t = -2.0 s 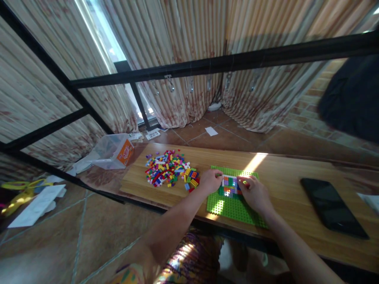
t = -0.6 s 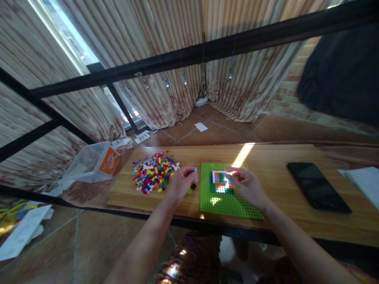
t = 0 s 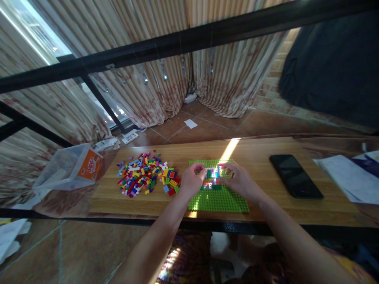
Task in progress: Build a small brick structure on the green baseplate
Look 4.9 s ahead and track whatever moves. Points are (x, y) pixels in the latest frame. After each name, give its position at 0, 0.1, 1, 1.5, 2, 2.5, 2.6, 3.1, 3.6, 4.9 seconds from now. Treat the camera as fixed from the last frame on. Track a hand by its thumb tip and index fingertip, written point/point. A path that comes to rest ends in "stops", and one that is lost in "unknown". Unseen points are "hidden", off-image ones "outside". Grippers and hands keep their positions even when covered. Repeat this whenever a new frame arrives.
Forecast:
small white brick: hidden hidden hidden hidden hidden hidden (134, 177) (193, 178) (195, 179) (203, 173)
left hand: (206, 171)/(205, 167) (200, 172)/(199, 167) (210, 182)/(213, 169) (208, 185)/(215, 172) (193, 194)/(195, 178) (136, 182)/(137, 174) (136, 181)/(137, 173) (196, 185)/(196, 173) (203, 186)/(199, 176) (130, 174)/(135, 168)
right hand: (218, 178)/(217, 167) (220, 177)/(219, 167) (215, 180)/(215, 169) (215, 179)/(215, 169) (218, 180)/(219, 168) (210, 178)/(211, 171) (206, 177)/(208, 170) (202, 182)/(204, 170) (203, 181)/(204, 171) (218, 176)/(218, 170)

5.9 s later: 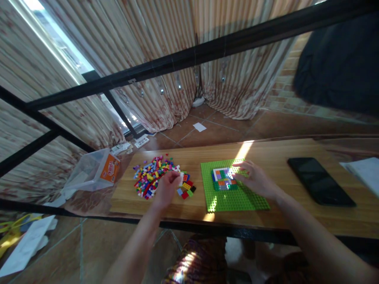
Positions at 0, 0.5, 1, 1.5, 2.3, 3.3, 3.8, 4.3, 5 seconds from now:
narrow white brick: (177, 174) (228, 178) (216, 175) hidden hidden (218, 174) stops
narrow red brick: hidden hidden hidden hidden hidden hidden hidden (188, 186) (203, 196)
narrow yellow brick: hidden hidden hidden hidden hidden hidden hidden (192, 187) (207, 200)
left hand: (182, 177)/(182, 177) (231, 177)/(227, 177) (215, 181)/(213, 172) (232, 185)/(229, 169) (231, 189)/(227, 169) (157, 178)/(158, 172) (157, 168)/(160, 161) (189, 193)/(190, 178) (207, 199)/(206, 199)
right hand: (233, 174)/(231, 168) (229, 186)/(224, 173) (234, 179)/(231, 168) (232, 178)/(229, 168) (231, 181)/(229, 168) (233, 179)/(234, 169) (234, 179)/(234, 169) (223, 179)/(221, 174) (206, 207)/(208, 206)

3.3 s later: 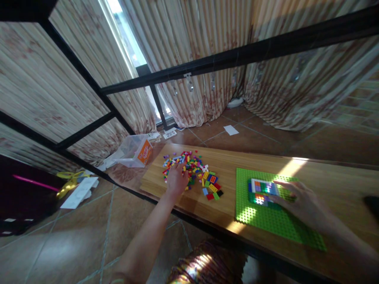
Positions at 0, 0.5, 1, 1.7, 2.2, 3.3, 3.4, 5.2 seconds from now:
narrow red brick: hidden hidden (218, 187) (233, 202) (213, 194) (249, 180) (249, 180) (251, 183)
narrow yellow brick: hidden hidden (221, 189) (238, 209) (232, 200) hidden hidden hidden
left hand: (186, 171)/(187, 165) (186, 161)/(189, 155) (218, 194)/(222, 180) (239, 207)/(237, 207) (218, 197)/(215, 196) (252, 186)/(251, 178) (253, 187)/(252, 179) (249, 184)/(247, 174)
right hand: (271, 195)/(273, 184) (273, 196)/(274, 184) (263, 192)/(260, 185) (238, 215)/(238, 214) (235, 203)/(232, 202) (285, 185)/(279, 184) (285, 186)/(279, 184) unknown

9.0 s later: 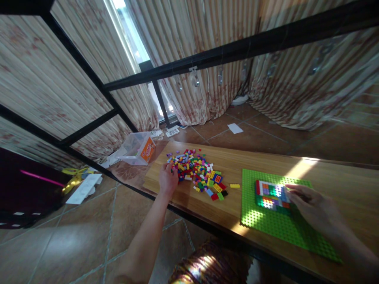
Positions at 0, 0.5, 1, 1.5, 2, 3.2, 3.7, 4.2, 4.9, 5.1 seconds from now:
thin pale brick: hidden hidden (203, 175) (260, 193) (266, 190) (263, 182) (266, 182) (266, 183) (262, 182) (262, 182)
left hand: (175, 168)/(175, 163) (187, 159)/(187, 158) (211, 172)/(213, 171) (264, 193)/(266, 193) (265, 193)/(267, 194) (257, 192)/(265, 185) (260, 189)/(266, 186) (260, 189)/(266, 188) (258, 197)/(265, 192) (247, 223)/(255, 219)
right hand: (288, 192)/(285, 189) (286, 191)/(283, 187) (290, 185)/(284, 182) (291, 190)/(282, 188) (283, 196)/(279, 194) (277, 195)/(270, 194) (284, 194)/(277, 189) (282, 193)/(277, 190) (295, 188)/(290, 186) (288, 193)/(286, 180)

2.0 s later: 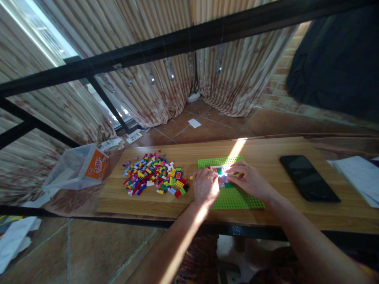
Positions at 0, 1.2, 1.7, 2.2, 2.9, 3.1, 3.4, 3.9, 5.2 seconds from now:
thin pale brick: (219, 174) (215, 168) stops
left hand: (216, 178)/(218, 178) (210, 179)/(215, 170) (212, 176)/(216, 171) (212, 175)/(216, 173) (210, 183)/(214, 177) (206, 209)/(211, 203) (194, 215)/(200, 210) (191, 211)/(196, 209) (147, 180)/(150, 178)
right hand: (227, 176)/(225, 175) (224, 176)/(220, 177) (228, 174)/(223, 171) (227, 174)/(224, 172) (233, 167)/(231, 166) (230, 172)/(227, 162) (223, 177)/(219, 167) (223, 179)/(219, 170) (224, 180)/(220, 173)

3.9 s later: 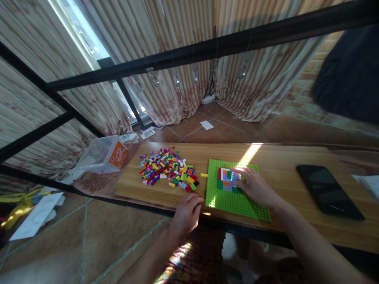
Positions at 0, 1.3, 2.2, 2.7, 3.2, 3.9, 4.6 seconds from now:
long red brick: hidden hidden (208, 179) (235, 183) (232, 181) (236, 182) (236, 182)
left hand: (200, 205)/(205, 203) (160, 172)/(163, 170) (207, 180)/(207, 181) (232, 186)/(236, 185) (224, 181)/(227, 179) (229, 179)/(230, 181) (227, 179)/(229, 183)
right hand: (234, 179)/(230, 170) (235, 180)/(231, 174) (240, 173)/(235, 170) (240, 186)/(234, 185) (238, 180)/(237, 182) (243, 179)/(241, 180) (241, 178)/(240, 180)

